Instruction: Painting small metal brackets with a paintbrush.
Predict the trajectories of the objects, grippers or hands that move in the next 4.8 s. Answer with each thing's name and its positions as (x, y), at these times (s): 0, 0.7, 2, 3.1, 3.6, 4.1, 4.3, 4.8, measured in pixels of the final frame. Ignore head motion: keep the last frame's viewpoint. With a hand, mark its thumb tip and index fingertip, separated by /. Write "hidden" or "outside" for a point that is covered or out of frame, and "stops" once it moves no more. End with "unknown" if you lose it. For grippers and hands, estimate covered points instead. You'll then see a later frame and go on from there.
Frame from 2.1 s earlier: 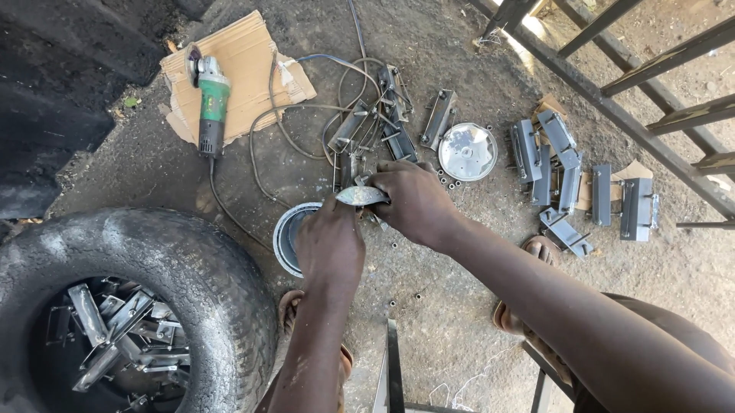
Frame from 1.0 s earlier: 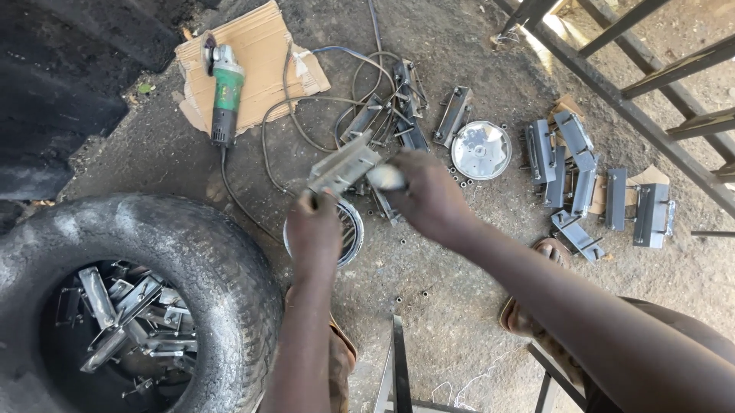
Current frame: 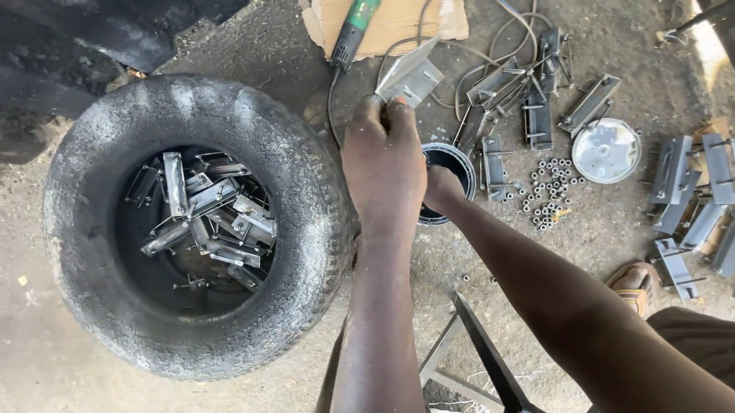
paintbrush with gray paint: (438, 171) (453, 175) (720, 94) outside outside (650, 113) (638, 121) (651, 114)
metal angle bracket with holes: (409, 78) (434, 80) (603, 103) (587, 98) (583, 96) (524, 113) (546, 117) (552, 132)
left hand: (394, 104)/(402, 115) (407, 115)/(411, 114) (555, 120)/(559, 136) (538, 117)/(542, 134) (531, 115)/(536, 137) (497, 130)/(485, 136) (514, 131)/(507, 141) (544, 139)/(530, 151)
right hand: (420, 182)/(425, 186) (455, 177)/(456, 180) (732, 84)/(709, 86) outside outside (642, 126)/(639, 106) (636, 130)/(630, 113) (648, 118)/(639, 100)

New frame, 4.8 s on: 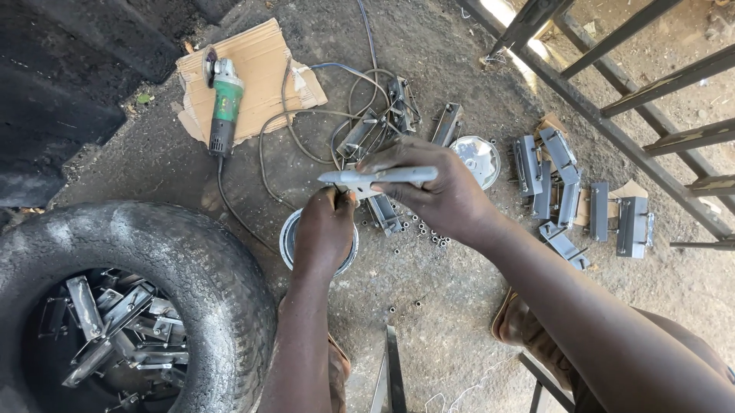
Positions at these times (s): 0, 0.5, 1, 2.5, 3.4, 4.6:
paintbrush with gray paint: (378, 177) (395, 149) (416, 123) (471, 96) (466, 100) (401, 147)
metal angle bracket with holes: (359, 187) (369, 173) (372, 163) (356, 156) (361, 160) (380, 180)
left hand: (348, 198)/(354, 205) (338, 186)/(357, 198) (339, 186)/(350, 194) (321, 196)/(331, 199) (324, 197)/(332, 199) (352, 195)/(359, 205)
right hand: (377, 180)/(364, 169) (386, 159)/(387, 139) (407, 137)/(411, 118) (460, 100)/(464, 96) (455, 101)/(459, 89) (402, 159)/(391, 146)

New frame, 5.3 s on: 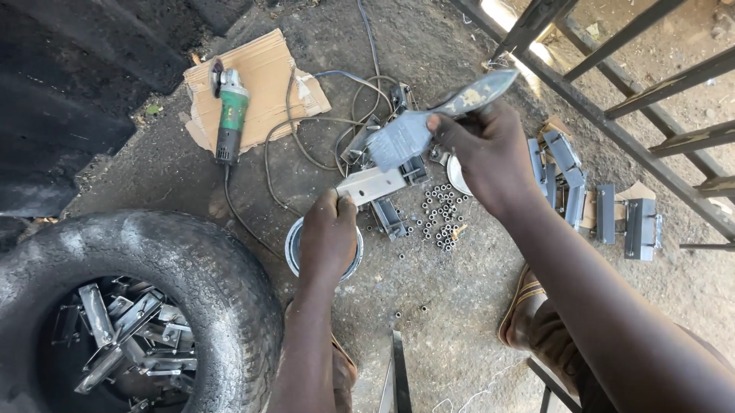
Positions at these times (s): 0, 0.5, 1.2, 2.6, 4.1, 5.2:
paintbrush with gray paint: (436, 117) (437, 126) (429, 121) (497, 104) (499, 115) (499, 144)
metal angle bracket with holes: (371, 184) (367, 191) (377, 180) (359, 156) (387, 177) (431, 232)
left hand: (343, 200)/(352, 211) (357, 204)/(355, 214) (349, 222)/(349, 215) (315, 185)/(324, 193) (332, 194)/(342, 204) (390, 238)/(386, 248)
right hand: (431, 122)/(430, 109) (428, 129)/(427, 120) (419, 127)/(418, 115) (494, 98)/(498, 93) (495, 110)/(497, 113) (493, 134)/(496, 150)

